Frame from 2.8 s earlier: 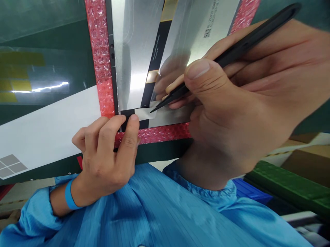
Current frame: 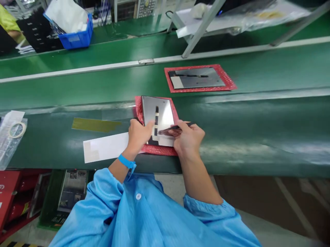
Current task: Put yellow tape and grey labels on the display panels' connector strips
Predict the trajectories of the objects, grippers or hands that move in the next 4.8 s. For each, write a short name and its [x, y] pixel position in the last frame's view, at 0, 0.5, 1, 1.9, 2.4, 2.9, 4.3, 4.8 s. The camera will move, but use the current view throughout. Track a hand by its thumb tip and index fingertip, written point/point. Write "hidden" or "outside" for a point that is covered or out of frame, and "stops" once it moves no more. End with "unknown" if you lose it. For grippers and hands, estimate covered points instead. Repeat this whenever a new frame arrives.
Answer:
black tweezers: [176, 127] [191, 122] [150, 112] [135, 114] [134, 114] [133, 114] [184, 94] [186, 95]
display panel on pink bubble wrap: [157, 123] [96, 127] [54, 137] [62, 126] stops
grey label: [155, 138] [84, 147] [71, 150] [51, 153] [51, 153] [51, 153] hidden hidden
small piece of yellow tape: hidden hidden hidden [125, 126] [125, 126] [125, 126] [164, 103] [166, 103]
left hand: [157, 122]/[148, 125] [90, 132]/[89, 131] [62, 135]/[61, 136] [120, 131]/[121, 126] stops
right hand: [178, 120]/[184, 125] [188, 121]/[193, 122] [144, 110]/[149, 111] [129, 111]/[135, 114] [128, 111]/[133, 114] [126, 112]/[132, 114] [187, 83]/[185, 93] [189, 85]/[188, 93]

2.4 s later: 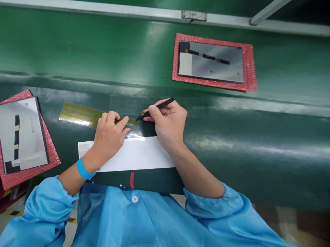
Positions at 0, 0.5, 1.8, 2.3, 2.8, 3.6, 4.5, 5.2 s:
black tweezers: [155, 109] [153, 108] [256, 90] [250, 91] [292, 91] [238, 150] [280, 153] [270, 152]
display panel on pink bubble wrap: [212, 62] [212, 62] hidden hidden [182, 54] [214, 131] stops
small piece of yellow tape: [133, 122] [133, 122] [205, 98] [205, 97] [259, 81] [199, 154] [185, 152] [196, 153]
right hand: [148, 104]/[153, 107] [144, 104]/[149, 107] [274, 69]/[257, 89] [263, 74]/[257, 89] [323, 73]/[304, 87] [262, 126]/[234, 141] [283, 141]/[260, 145] [262, 142]/[255, 148]

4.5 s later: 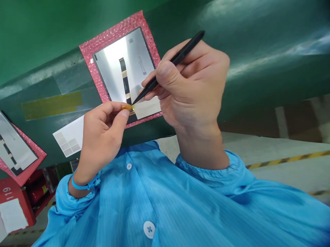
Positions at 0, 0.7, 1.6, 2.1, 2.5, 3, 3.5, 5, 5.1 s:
black tweezers: [168, 68] [176, 70] [154, 88] [155, 89] [156, 89] [157, 87] [158, 86] hidden [165, 81]
display panel on pink bubble wrap: [126, 72] [126, 72] [135, 90] [138, 90] [140, 90] [140, 88] [142, 87] [141, 83] [140, 83]
small piece of yellow tape: [127, 107] [139, 103] [138, 111] [140, 110] [141, 110] [141, 109] [142, 108] [142, 109] [140, 114]
left hand: [129, 112]/[135, 112] [122, 113]/[127, 108] [128, 117]/[127, 123] [128, 116]/[128, 120] [129, 116]/[130, 120] [132, 116]/[132, 118] [134, 117]/[137, 114] [142, 121]/[148, 111] [141, 123]/[147, 112]
right hand: [152, 57]/[161, 68] [160, 64]/[168, 72] [144, 82]/[150, 91] [147, 80]/[158, 88] [150, 82]/[158, 87] [150, 80]/[159, 87] [149, 79]/[162, 86] unknown

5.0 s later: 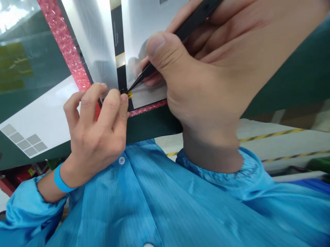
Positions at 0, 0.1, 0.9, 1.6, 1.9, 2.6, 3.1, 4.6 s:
black tweezers: hidden [177, 39] [175, 45] [188, 37] [184, 48] [23, 138] [20, 136] [143, 45]
display panel on pink bubble wrap: [126, 41] [123, 42] [118, 47] [110, 36] [113, 52] [113, 52] [113, 52] [112, 36]
small piece of yellow tape: [128, 95] [124, 102] [124, 102] [124, 102] [124, 102] [124, 102] [124, 102] hidden
grey label: hidden hidden hidden hidden hidden [41, 150] [41, 150] [118, 107]
left hand: [126, 118]/[135, 101] [124, 119]/[135, 102] [120, 125]/[122, 100] [121, 132]/[122, 106] [98, 134]/[96, 119] [59, 152]/[35, 134] [60, 152]/[37, 134] [106, 121]/[106, 108]

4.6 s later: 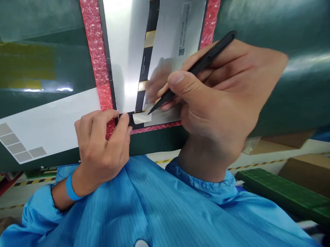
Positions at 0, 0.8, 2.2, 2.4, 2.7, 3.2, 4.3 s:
black tweezers: [192, 72] [195, 67] hidden [224, 58] [228, 59] [228, 57] [198, 71]
display panel on pink bubble wrap: [152, 55] [151, 65] [156, 55] [156, 52] [159, 51] [167, 43] [151, 46]
grey label: [142, 118] [142, 115] [143, 113] [141, 113] [145, 111] [145, 111] [133, 116]
left hand: [124, 129]/[131, 117] [126, 129]/[140, 122] [129, 133]/[143, 119] [135, 133]/[146, 112] [143, 138]/[144, 109] [149, 147]/[155, 111] [118, 81]/[77, 49]

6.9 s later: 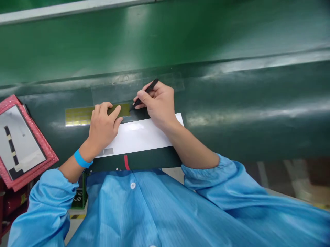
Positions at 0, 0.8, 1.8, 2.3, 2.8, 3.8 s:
black tweezers: [144, 95] [144, 95] [180, 72] [229, 49] [278, 54] [329, 48]
small piece of yellow tape: [127, 112] [128, 114] [152, 92] [184, 69] [226, 63] [245, 67]
left hand: [119, 118]/[120, 108] [121, 119]/[121, 108] [113, 114]/[115, 106] unknown
right hand: [135, 90]/[141, 92] [135, 93]/[141, 96] [188, 57]/[182, 69] [242, 27]/[228, 38] [303, 30]/[283, 39] outside/[314, 55]

